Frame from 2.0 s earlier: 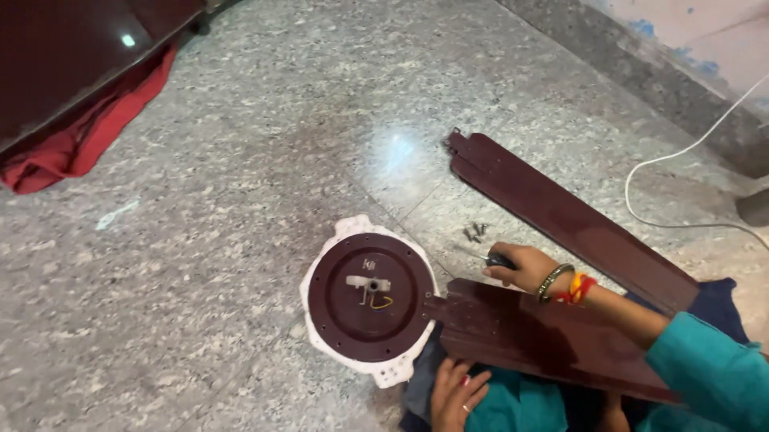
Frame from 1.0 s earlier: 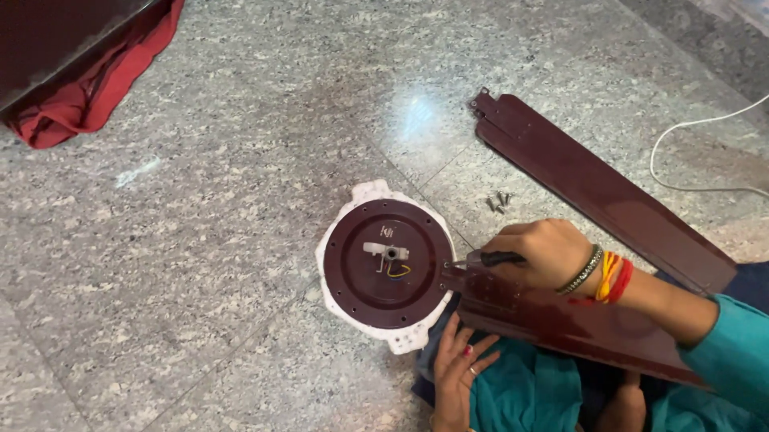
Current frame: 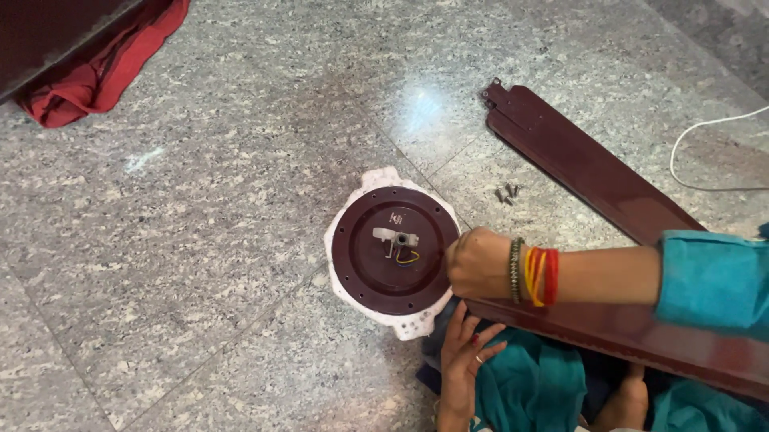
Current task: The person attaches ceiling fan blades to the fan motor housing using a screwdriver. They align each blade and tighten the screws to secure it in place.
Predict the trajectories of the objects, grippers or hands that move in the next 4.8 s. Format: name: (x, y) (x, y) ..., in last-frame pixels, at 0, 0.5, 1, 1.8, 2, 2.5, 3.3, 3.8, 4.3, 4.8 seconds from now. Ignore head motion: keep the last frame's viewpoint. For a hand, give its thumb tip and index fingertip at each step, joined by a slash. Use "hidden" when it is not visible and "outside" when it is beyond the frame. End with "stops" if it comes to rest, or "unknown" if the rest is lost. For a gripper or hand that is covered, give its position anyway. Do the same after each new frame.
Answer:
black-handled screwdriver: hidden hidden hidden hidden hidden (460, 268) (523, 252) (552, 244) (528, 214) (530, 237)
maroon fan blade: (613, 326) (612, 327) (607, 328) (605, 331) (596, 320) (589, 333) (595, 336) (604, 318) (596, 304) (584, 307)
left hand: (476, 334)/(464, 301) (477, 333)/(464, 300) (478, 335)/(467, 298) (478, 332)/(464, 295) (477, 331)/(462, 296) (474, 332)/(461, 298) (475, 333)/(461, 298) (480, 334)/(469, 300) (449, 330)/(453, 308) (336, 277)/(323, 263)
right hand: (480, 288)/(486, 267) (460, 267)/(462, 247) (486, 267)/(485, 252) (458, 258)/(468, 250) (457, 256)/(470, 237) (467, 274)/(452, 259) (465, 276)/(469, 261) (545, 231)/(548, 253) (522, 238)/(525, 235) (523, 264)/(528, 253)

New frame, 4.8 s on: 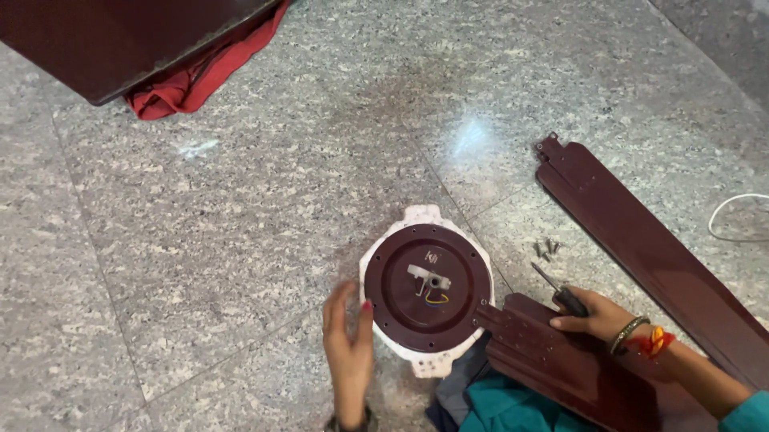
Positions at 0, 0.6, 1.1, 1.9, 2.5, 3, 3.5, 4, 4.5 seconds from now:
black-handled screwdriver: (564, 295) (555, 251) (534, 224) (530, 176) (635, 227) (641, 228) (628, 344) (610, 375) (616, 367)
round maroon fan motor housing: (427, 287) (427, 274) (424, 273) (429, 310) (425, 313) (429, 303) (424, 288) stops
white foam packing base: (431, 365) (449, 349) (460, 337) (493, 283) (492, 291) (484, 259) (475, 240) stops
maroon fan blade: (613, 384) (629, 329) (672, 271) (462, 119) (460, 118) (410, 109) (385, 110) stops
maroon fan blade: (655, 258) (655, 258) (655, 258) (655, 258) (654, 254) (657, 257) (625, 365) (634, 404) (635, 397)
left hand: (362, 305)/(352, 288) (375, 297)/(356, 272) (372, 267)/(359, 250) (442, 355)/(395, 360) (490, 342)/(443, 326) (498, 306)/(444, 298) (512, 371)/(477, 351) (529, 352)/(541, 339) (525, 351)/(533, 338)
right hand: (552, 322)/(559, 311) (552, 279)/(552, 263) (526, 244)/(532, 233) (511, 192)/(526, 167) (601, 257)/(645, 226) (610, 262)/(653, 223) (611, 390)/(632, 315) (594, 419)/(616, 359) (606, 421)/(621, 349)

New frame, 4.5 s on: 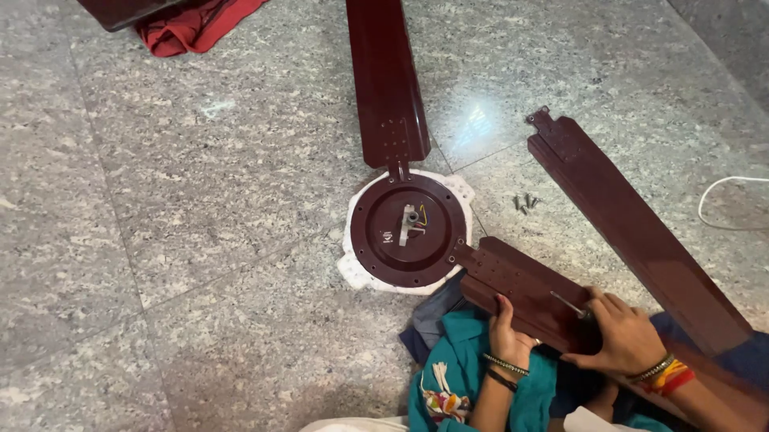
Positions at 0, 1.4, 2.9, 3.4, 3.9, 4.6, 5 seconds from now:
black-handled screwdriver: (583, 313) (579, 322) (549, 222) (552, 232) (494, 226) (487, 231) (474, 237)
maroon fan blade: (595, 334) (579, 343) (574, 325) (568, 305) (580, 285) (573, 289) (567, 290)
left hand: (501, 296)/(512, 290) (479, 280)/(487, 268) (481, 283)/(482, 272) (487, 280)/(498, 266) (490, 274)/(503, 257) stops
right hand: (569, 359)/(589, 298) (560, 362)/(590, 300) (537, 228)/(539, 220) (533, 242)/(532, 234) (481, 239)/(480, 227) (476, 240)/(473, 229) (475, 244)/(468, 233)

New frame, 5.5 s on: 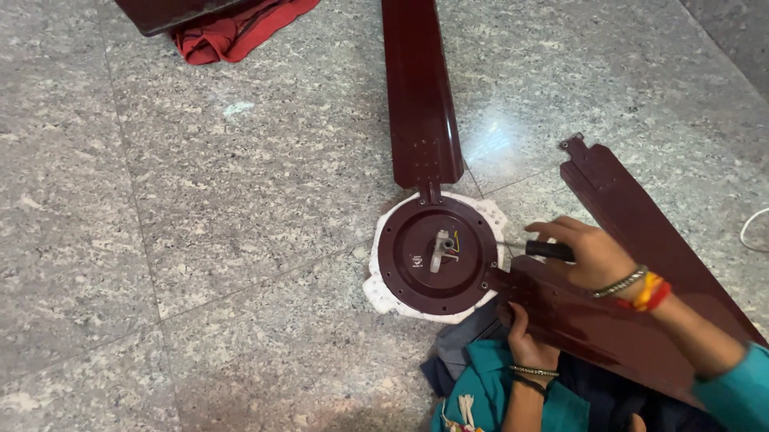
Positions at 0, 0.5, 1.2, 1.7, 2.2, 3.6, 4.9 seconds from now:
black-handled screwdriver: (541, 250) (529, 261) (518, 259) (508, 261) stops
right hand: (543, 262)/(529, 229) (556, 269)/(535, 252) (540, 263)/(524, 254) (522, 267)/(519, 245) (512, 260)/(522, 241) (511, 253)/(520, 231) (524, 259)/(522, 236)

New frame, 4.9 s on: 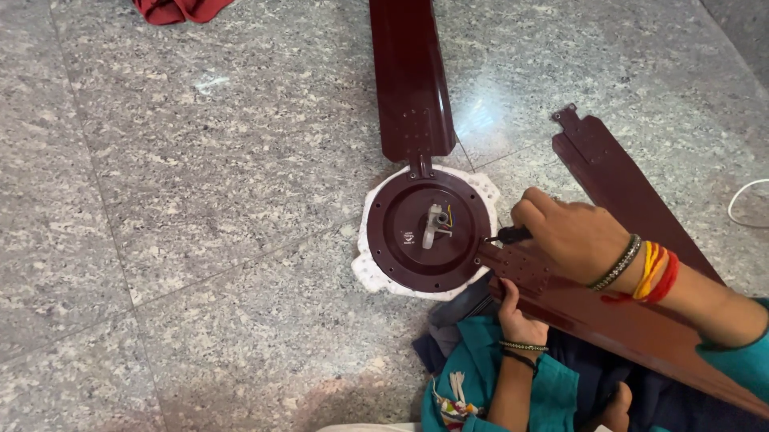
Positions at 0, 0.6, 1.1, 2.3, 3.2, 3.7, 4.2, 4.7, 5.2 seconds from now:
right hand: (525, 239)/(525, 215) (521, 239)/(527, 219) (519, 243)/(518, 228) (508, 239)/(530, 212) (505, 239)/(528, 219) (503, 231)/(530, 219) (513, 236)/(531, 217) (520, 230)/(541, 221) (493, 254)/(515, 231)

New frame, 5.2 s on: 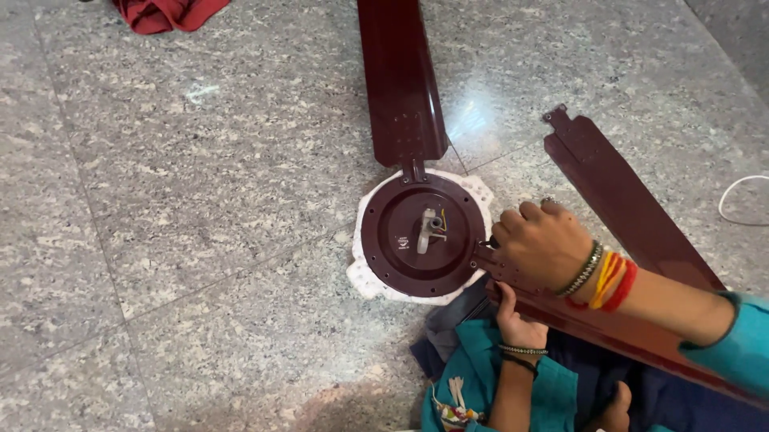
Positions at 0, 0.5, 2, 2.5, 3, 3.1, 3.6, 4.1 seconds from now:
right hand: (489, 258)/(511, 234) (517, 255)/(509, 235) (515, 244)/(517, 234) (506, 254)/(506, 234) (518, 263)/(523, 240) (510, 263)/(520, 242) (519, 264)/(526, 256) (496, 261)/(502, 253)

